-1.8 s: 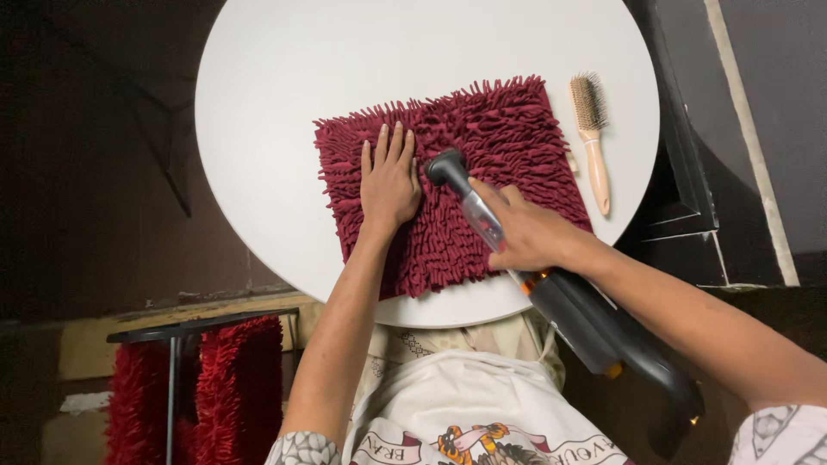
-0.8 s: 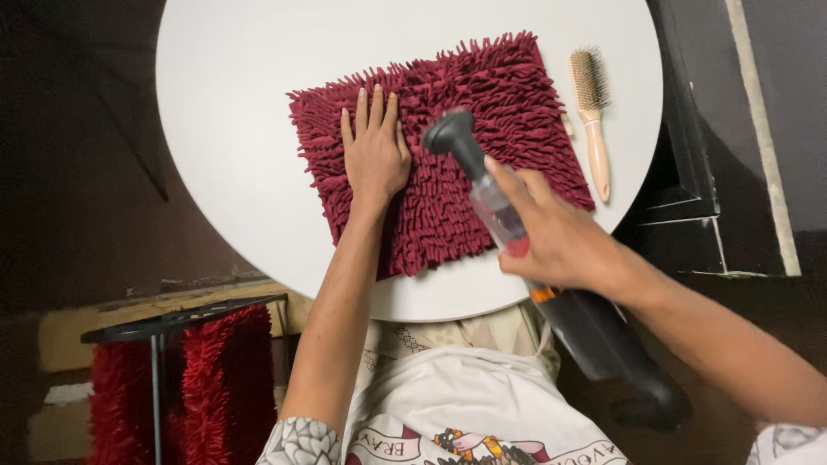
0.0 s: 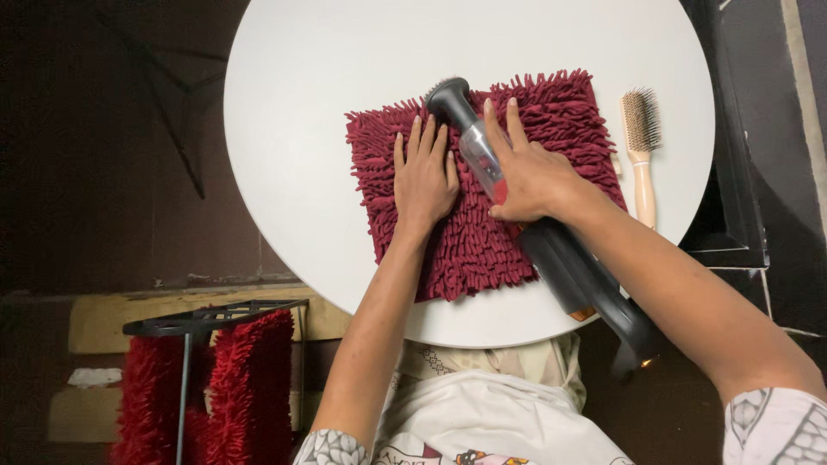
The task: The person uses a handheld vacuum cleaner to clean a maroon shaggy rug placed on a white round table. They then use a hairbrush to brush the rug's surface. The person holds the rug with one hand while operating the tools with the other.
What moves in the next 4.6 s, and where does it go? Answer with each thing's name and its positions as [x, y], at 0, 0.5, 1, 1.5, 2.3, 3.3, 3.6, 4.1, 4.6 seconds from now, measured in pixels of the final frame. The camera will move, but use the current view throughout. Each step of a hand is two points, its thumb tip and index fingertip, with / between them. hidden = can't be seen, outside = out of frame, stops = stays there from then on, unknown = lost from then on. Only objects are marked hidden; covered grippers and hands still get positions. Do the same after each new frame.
black and orange handheld vacuum cleaner: [532, 226] [542, 227] [560, 255] [591, 318] [572, 291] [549, 276] [565, 320] [599, 408] [537, 250]
left hand: [449, 156]/[441, 126] [439, 171]/[420, 134] [431, 169]/[420, 137] [431, 165]/[419, 133] [426, 170]/[415, 140] [408, 166]/[403, 140] [412, 166]/[406, 141] [411, 165]/[406, 142] [406, 170]/[404, 146]
right hand: [493, 217]/[492, 102] [499, 220]/[493, 120] [524, 247]/[490, 155] [553, 301]/[508, 219] [540, 285]/[504, 180] [522, 278]/[475, 179] [536, 313]/[483, 220] [569, 395]/[499, 300] [502, 247]/[473, 141]

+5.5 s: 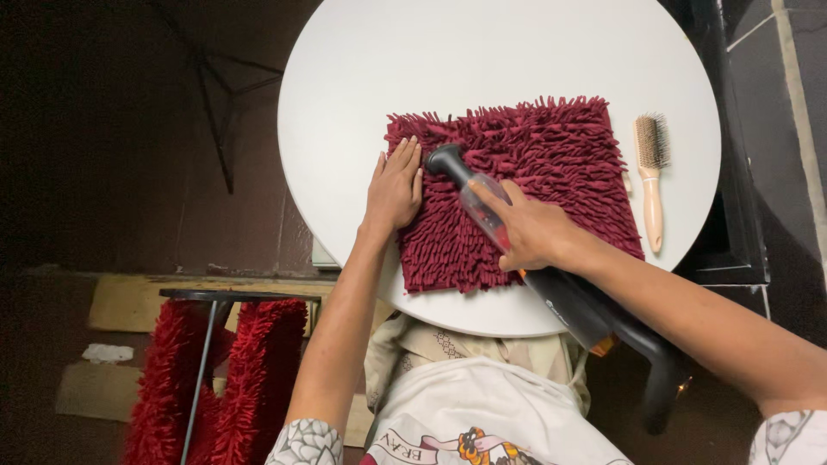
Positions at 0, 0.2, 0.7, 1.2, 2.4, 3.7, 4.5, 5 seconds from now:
black and orange handheld vacuum cleaner: [540, 271] [555, 307] [596, 396] [558, 243] [436, 239] [425, 239] [421, 240] [380, 292]
left hand: [419, 172]/[417, 145] [419, 170]/[416, 143] [449, 166]/[413, 133] [448, 177]/[424, 133] [452, 170]/[441, 141] [459, 203]/[433, 119] [444, 216]/[429, 125] [413, 273]/[413, 178]
right hand: [509, 267]/[474, 179] [521, 298]/[477, 214] [549, 370]/[494, 299] [524, 232]/[539, 133] [438, 203]/[440, 182] [467, 150]/[470, 120] [466, 154]/[473, 118] [454, 154]/[473, 113]

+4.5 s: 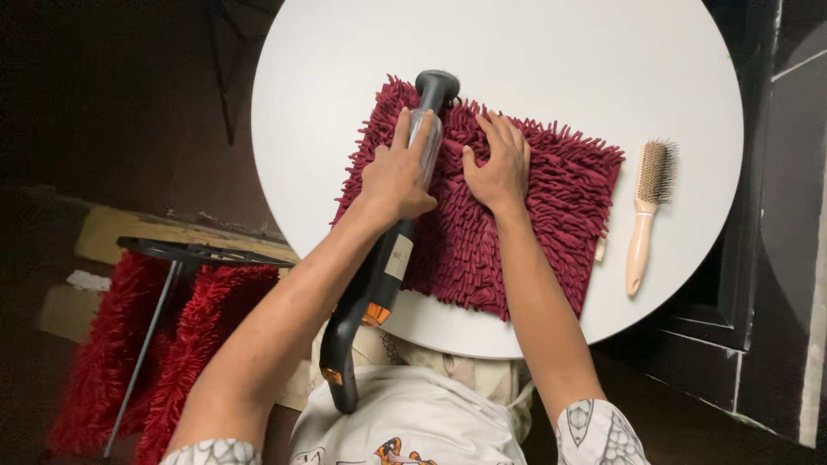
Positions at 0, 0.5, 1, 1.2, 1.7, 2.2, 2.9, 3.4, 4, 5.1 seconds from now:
black and orange handheld vacuum cleaner: [395, 227] [341, 272] [311, 372] [297, 404] [343, 270] [382, 201] [378, 208] [373, 215] [362, 232] [310, 359]
left hand: [426, 207]/[427, 109] [380, 259]/[400, 161] [346, 348]/[374, 251] [331, 373]/[363, 275] [381, 246]/[388, 137] [415, 179]/[410, 90] [418, 177]/[406, 94] [409, 189]/[400, 96] [400, 205]/[395, 117] [348, 337]/[367, 243]
right hand: [463, 148]/[478, 111] [451, 145]/[480, 106] [470, 133]/[488, 101] [473, 131]/[491, 101] [479, 137]/[495, 104] [484, 141]/[494, 112] [446, 152]/[458, 114] [453, 150]/[464, 112] [453, 149]/[463, 111] [465, 147]/[475, 110]

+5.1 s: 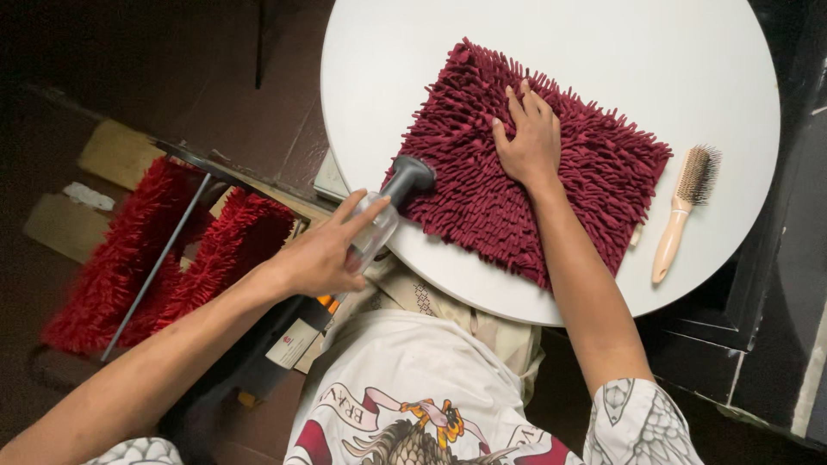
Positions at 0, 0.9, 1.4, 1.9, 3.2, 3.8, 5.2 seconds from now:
black and orange handheld vacuum cleaner: [310, 297] [388, 168] [368, 183] [330, 246] [403, 173] [400, 171] [291, 379]
left hand: [351, 284]/[385, 195] [432, 153]/[444, 54] [408, 178]/[433, 78] [374, 238]/[400, 138] [441, 162]/[478, 56] [441, 164]/[476, 72] [324, 364]/[374, 269]

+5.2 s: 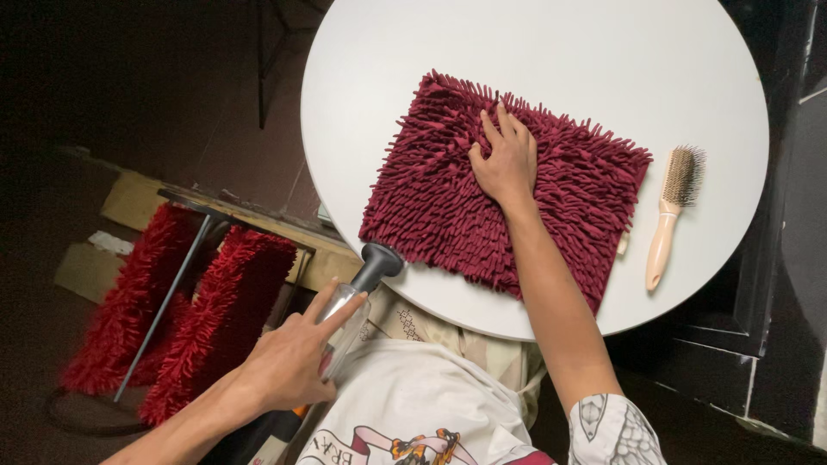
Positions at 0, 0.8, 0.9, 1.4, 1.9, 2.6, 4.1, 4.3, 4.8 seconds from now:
black and orange handheld vacuum cleaner: [284, 408] [391, 210] [400, 199] [396, 198] [363, 234] [317, 314] [436, 209] [434, 207] [410, 231]
left hand: [316, 390]/[359, 292] [435, 199]/[461, 102] [440, 187]/[464, 94] [440, 185]/[461, 97] [406, 231]/[443, 144] [352, 302]/[396, 220] [477, 199]/[505, 109] [479, 195]/[498, 106] [452, 226]/[482, 139]
right hand: [474, 147]/[485, 112] [505, 127]/[503, 110] [502, 127]/[499, 111] [487, 137]/[491, 117] [486, 129]/[495, 98] [485, 130]/[496, 100] [517, 167]/[548, 133] stops

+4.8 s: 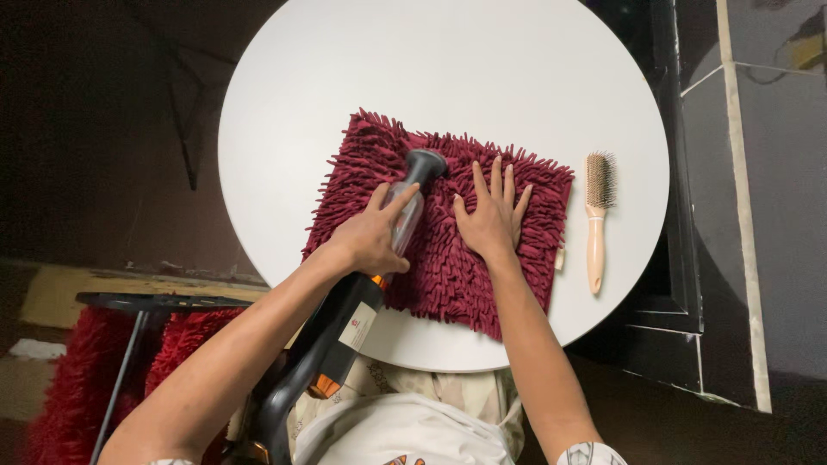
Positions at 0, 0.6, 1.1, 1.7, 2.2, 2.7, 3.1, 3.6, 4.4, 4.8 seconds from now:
black and orange handheld vacuum cleaner: [360, 283] [333, 354] outside [337, 351] [390, 276] [372, 299] [364, 344] [331, 430] [370, 310] [420, 267]
left hand: [401, 270]/[415, 181] [374, 339]/[397, 244] [333, 446]/[373, 341] [383, 335]/[412, 236] [433, 258]/[444, 167] [418, 288]/[444, 200] [409, 332]/[437, 239] [376, 414]/[412, 314] [417, 302]/[454, 210] [460, 255]/[479, 166]
right hand: [456, 199]/[479, 161] [456, 199]/[478, 162] [454, 197]/[479, 162] [493, 226]/[512, 189] stops

